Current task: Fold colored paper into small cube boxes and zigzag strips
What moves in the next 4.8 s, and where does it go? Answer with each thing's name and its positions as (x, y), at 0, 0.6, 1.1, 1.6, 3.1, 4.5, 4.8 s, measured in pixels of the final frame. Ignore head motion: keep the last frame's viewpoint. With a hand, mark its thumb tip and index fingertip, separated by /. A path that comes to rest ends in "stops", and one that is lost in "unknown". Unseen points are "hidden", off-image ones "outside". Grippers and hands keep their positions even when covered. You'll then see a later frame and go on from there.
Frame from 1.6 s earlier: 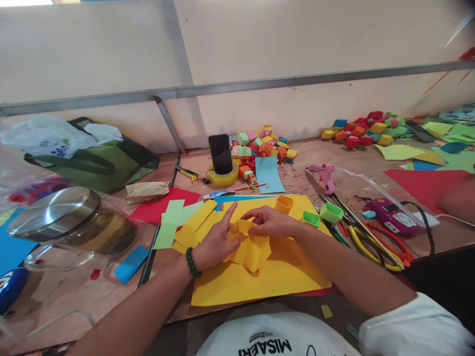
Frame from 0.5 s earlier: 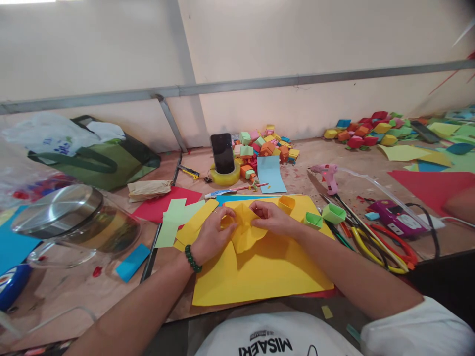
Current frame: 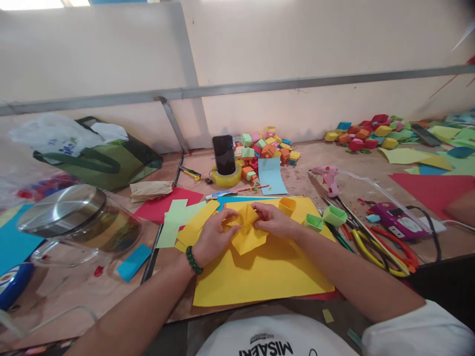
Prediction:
creased yellow paper: (246, 228) (247, 234) (248, 233) (245, 212) (243, 240) (245, 233) (247, 229)
left hand: (238, 225)/(237, 219) (239, 224)/(240, 220) (240, 221)/(233, 224) (235, 211)/(241, 215) (235, 232)/(234, 225) (234, 226)/(237, 230) (234, 227)/(237, 233)
right hand: (254, 228)/(247, 218) (247, 224)/(251, 229) (247, 225)/(250, 230) (250, 208)/(247, 209) (256, 224)/(251, 226) (261, 230)/(253, 221) (257, 226)/(256, 224)

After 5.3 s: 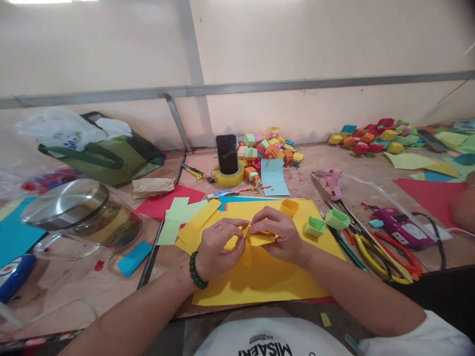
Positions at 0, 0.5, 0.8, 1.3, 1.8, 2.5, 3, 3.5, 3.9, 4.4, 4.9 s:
creased yellow paper: (248, 239) (249, 245) (248, 238) (249, 236) (247, 228) (246, 233) (252, 235) (254, 244) (250, 233) (251, 236) (247, 238)
left hand: (240, 236)/(243, 241) (243, 236)/(243, 229) (241, 232)/(238, 228) (245, 231)/(244, 220) (249, 234)/(252, 218) (239, 232)/(248, 229) (240, 235)/(250, 236) (242, 236)/(249, 242) (246, 229)/(247, 239) (244, 231)/(251, 219) (248, 242)/(255, 225)
right hand: (256, 234)/(248, 233) (249, 227)/(243, 209) (252, 227)/(254, 220) (249, 222)/(249, 228) (252, 222)/(255, 228) (249, 225)/(251, 234) (252, 230)/(242, 211) (252, 228)/(253, 207) (251, 224)/(247, 206) (261, 228)/(251, 217) (260, 228)/(240, 216)

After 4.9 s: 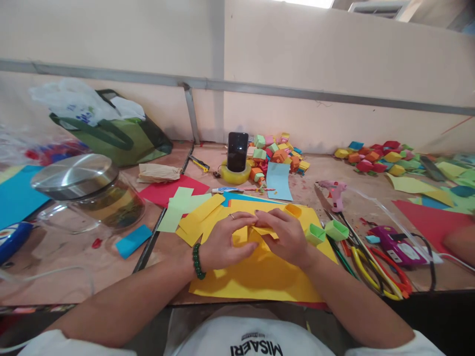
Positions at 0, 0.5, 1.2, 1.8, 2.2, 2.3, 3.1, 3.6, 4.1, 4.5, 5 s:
creased yellow paper: (252, 234) (251, 239) (247, 221) (249, 225) (250, 243) (250, 243) (251, 245) (253, 247) (251, 252) (252, 246) (253, 251)
left hand: (251, 238)/(260, 223) (244, 228)/(244, 235) (242, 214)/(242, 211) (241, 216)/(243, 220) (243, 227)/(238, 233) (245, 229)/(239, 235) (243, 227)/(245, 234) (239, 231)/(237, 242) (240, 232)/(239, 241) (239, 231)/(241, 239) (243, 232)/(243, 238)
right hand: (265, 226)/(251, 211) (249, 226)/(245, 207) (257, 213)/(256, 211) (257, 218)/(258, 220) (250, 225)/(249, 223) (249, 225)/(249, 222) (255, 228)/(251, 224) (257, 228)/(253, 232) (252, 231)/(252, 226) (256, 228)/(251, 230) (248, 235)/(250, 232)

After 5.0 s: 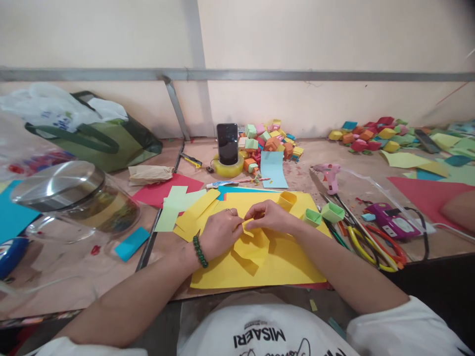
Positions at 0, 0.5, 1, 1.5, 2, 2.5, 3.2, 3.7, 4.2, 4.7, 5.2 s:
creased yellow paper: (251, 241) (251, 238) (250, 241) (250, 239) (248, 233) (246, 232) (245, 235) (244, 228) (246, 238) (248, 240) (245, 207)
left hand: (239, 224)/(240, 230) (236, 223)/(239, 229) (237, 222)/(240, 228) (237, 224)/(241, 229) (240, 206)/(246, 198) (244, 215)/(253, 199) (247, 216)/(250, 212) (237, 215)/(238, 217) (237, 218)/(240, 220) (239, 219)/(239, 225) unknown
right hand: (244, 227)/(246, 224) (244, 221)/(244, 223) (245, 221)/(245, 222) (248, 218)/(247, 222) (252, 211)/(250, 213) (256, 214)/(248, 209) (253, 217)/(246, 217) (246, 218)/(244, 206) (247, 215)/(247, 220) (248, 217)/(250, 221) (253, 206)/(256, 202)

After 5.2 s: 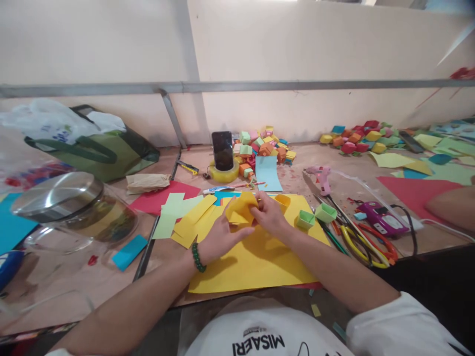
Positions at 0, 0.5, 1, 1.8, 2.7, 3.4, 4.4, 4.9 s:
creased yellow paper: (241, 211) (244, 216) (245, 226) (243, 218) (240, 223) (240, 228) (239, 229) (245, 233)
right hand: (249, 210)/(251, 206) (247, 215)/(247, 202) (253, 214)/(248, 216) (258, 216)/(246, 221) (244, 216)/(242, 220) (245, 219)/(246, 226) (247, 224)/(232, 204) (245, 224)/(234, 201)

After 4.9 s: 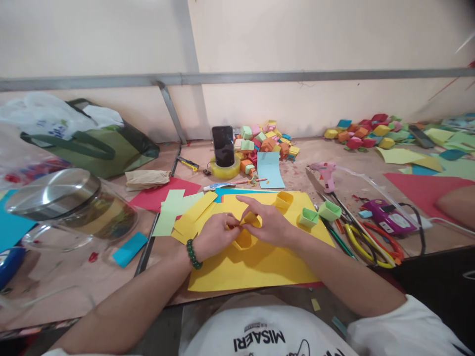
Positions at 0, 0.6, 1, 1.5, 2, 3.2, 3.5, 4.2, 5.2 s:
creased yellow paper: (246, 231) (241, 216) (238, 214) (234, 215) (233, 217) (242, 227) (240, 224) (238, 219) (229, 213)
left hand: (238, 227)/(240, 237) (233, 217)/(233, 224) (233, 215)/(233, 220) (233, 214)/(231, 221) (233, 217)/(232, 221) (238, 227)/(231, 227) (233, 220)/(237, 216) (230, 212)/(231, 208) (233, 209)/(228, 207)
right hand: (246, 223)/(234, 199) (249, 217)/(248, 218) (245, 212)/(248, 210) (240, 216)/(243, 213) (243, 219)/(244, 222) (256, 216)/(255, 222) (255, 220)/(248, 228) (250, 227)/(250, 223) (247, 217)/(247, 210)

